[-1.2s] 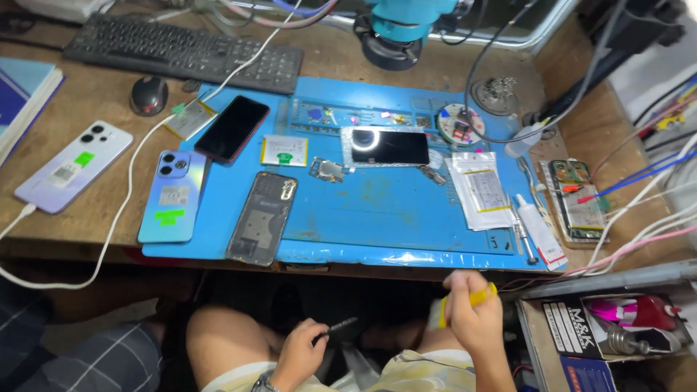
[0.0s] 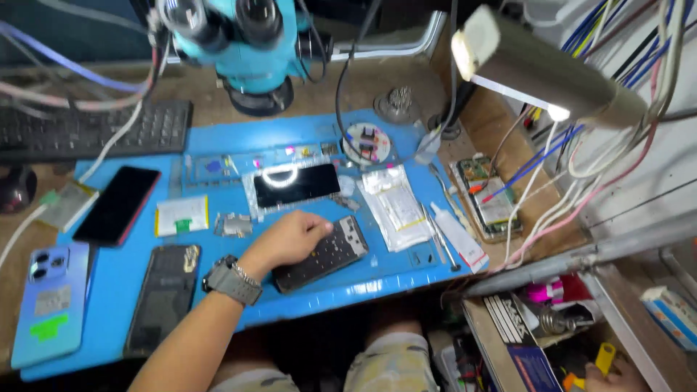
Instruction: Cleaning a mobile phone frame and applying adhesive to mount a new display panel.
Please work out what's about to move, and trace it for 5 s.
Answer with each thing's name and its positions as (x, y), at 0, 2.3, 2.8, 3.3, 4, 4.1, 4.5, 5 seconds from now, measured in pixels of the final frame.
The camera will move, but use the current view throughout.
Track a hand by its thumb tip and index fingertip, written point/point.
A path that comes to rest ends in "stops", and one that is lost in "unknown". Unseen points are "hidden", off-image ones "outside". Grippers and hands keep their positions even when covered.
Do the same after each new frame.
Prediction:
dark phone back cover: (163, 299) hidden hidden outside (160, 284) (156, 287) stops
clear needle-tip squeeze bottle: (428, 147) hidden hidden hidden (435, 310) (426, 304) (382, 287) (349, 266)
left hand: (324, 227)/(322, 236) (144, 379)/(143, 376) (92, 375)/(82, 391) outside (227, 308)/(208, 292) (256, 312)/(231, 280) (287, 296)/(268, 246) (294, 297)/(270, 241)

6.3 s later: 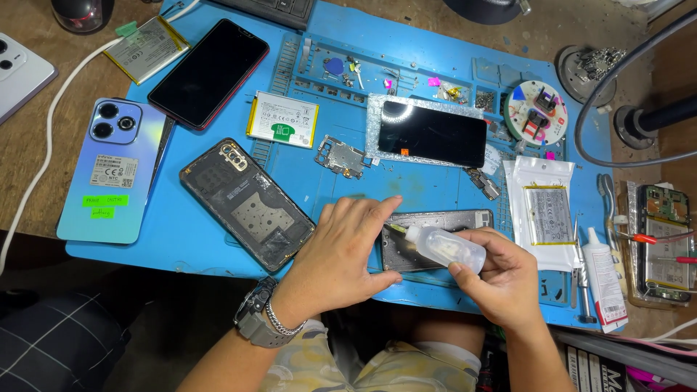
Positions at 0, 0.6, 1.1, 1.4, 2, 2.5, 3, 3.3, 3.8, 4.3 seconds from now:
black phone mid-frame: (436, 240) (436, 240) (433, 238) (434, 236) (424, 263) (434, 261) stops
clear needle-tip squeeze bottle: (449, 248) (456, 247) (479, 250) (498, 256) (493, 251) (514, 249) (515, 250) (513, 251) (513, 250) (504, 251)
left hand: (400, 284)/(399, 202) (399, 281)/(400, 201) (398, 277)/(397, 196) (401, 273)/(415, 202) (419, 317)/(441, 214) (443, 315)/(463, 209) (446, 315)/(465, 213) (449, 318)/(470, 213) stops
right hand: (453, 265)/(456, 240) (459, 263)/(463, 240) (485, 268)/(487, 244) (503, 273)/(500, 250) (512, 266)/(491, 248) (530, 262)/(512, 250) (532, 264)/(514, 244) (531, 264)/(514, 255) (533, 264)/(513, 251) (518, 264)/(509, 249)

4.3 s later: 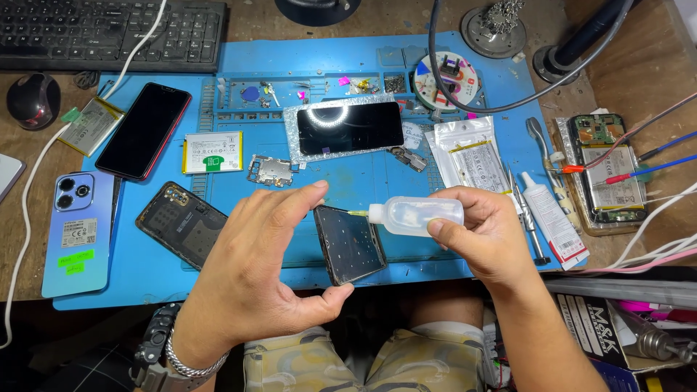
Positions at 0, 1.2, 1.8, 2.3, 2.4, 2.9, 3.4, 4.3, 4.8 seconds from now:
black phone mid-frame: (351, 244) (350, 246) (344, 249) (344, 259) (342, 261) (331, 263) (329, 261) (333, 263) (335, 264)
clear needle-tip squeeze bottle: (419, 216) (431, 224) (430, 228) (428, 290) (414, 296) (393, 297) (388, 298) (402, 309) (418, 309)
left hand: (349, 286)/(322, 191) (348, 288)/(319, 193) (339, 293)/(306, 201) (333, 316)/(300, 235) (331, 322)/(297, 245) (312, 326)/(281, 253) (310, 325)/(276, 253) (317, 329)/(286, 256) (326, 328)/(294, 256)
right hand: (431, 224)/(426, 212) (442, 231)/(438, 224) (438, 235)/(435, 226) (446, 297)/(426, 286) (431, 298)/(413, 295) (410, 302)/(394, 295) (402, 303)/(387, 296) (417, 313)/(403, 306) (434, 315)/(418, 307)

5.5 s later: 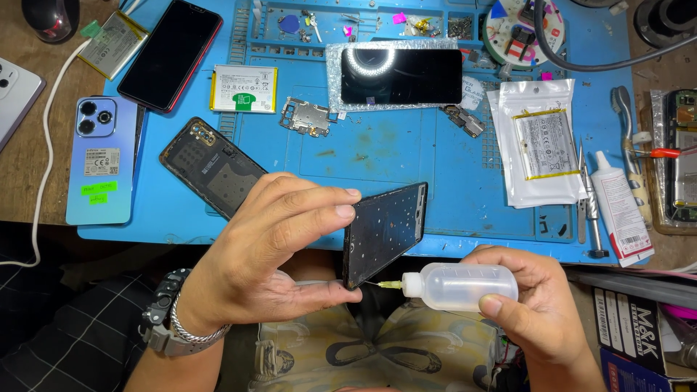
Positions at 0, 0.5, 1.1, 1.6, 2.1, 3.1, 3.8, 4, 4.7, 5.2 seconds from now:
black phone mid-frame: (386, 232) (387, 232) (393, 229) (394, 229) (392, 228) (355, 224) (373, 223) (372, 221) (373, 209) (398, 209)
clear needle-tip squeeze bottle: (464, 287) (467, 286) (470, 270) (470, 270) (477, 265) (490, 266) (608, 229) (646, 182) (644, 44) (644, 44)
toothbrush: (631, 148) (631, 148) (631, 148) (631, 148) (631, 148) (631, 148) (631, 148) (631, 148) (635, 111) (687, 123)
left hand: (365, 301)/(346, 218) (368, 298)/(347, 216) (370, 292)/(351, 202) (370, 292)/(353, 202) (368, 294)/(349, 205) (309, 272)/(285, 206) (335, 266)/(310, 194) (334, 263)/(313, 195) (342, 264)/(318, 191) (361, 254)/(344, 204)
right hand: (486, 298)/(463, 281) (486, 295)/(467, 283) (489, 279)/(470, 266) (490, 279)/(471, 266) (496, 272)/(476, 262) (501, 277)/(496, 263) (642, 237)/(590, 211) (652, 205)/(643, 159) (654, 123)/(668, 124) (679, 169)/(684, 166)

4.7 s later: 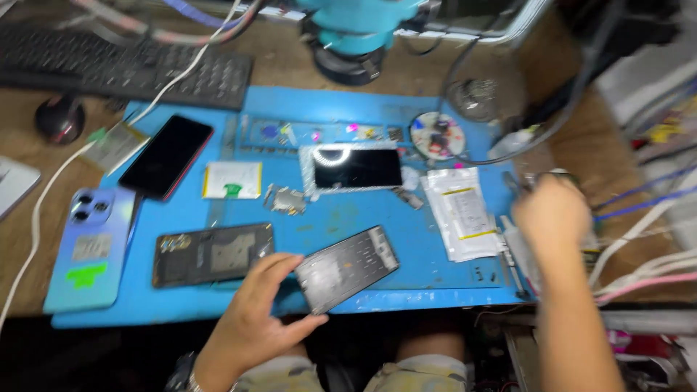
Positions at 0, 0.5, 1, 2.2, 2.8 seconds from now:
black phone mid-frame: (346, 269) (365, 268) (364, 268) (370, 270) (372, 272)
toothbrush: (516, 187) (545, 195) (382, 308) (366, 313) (366, 315)
left hand: (323, 321)/(302, 258) (337, 312)/(323, 267) (337, 308)/(320, 270) (338, 316)/(325, 274) (340, 318)/(329, 276)
right hand: (530, 195)/(539, 195) (553, 225)/(557, 223) (433, 341)/(410, 311) (423, 333)/(384, 312) (423, 326)/(384, 310)

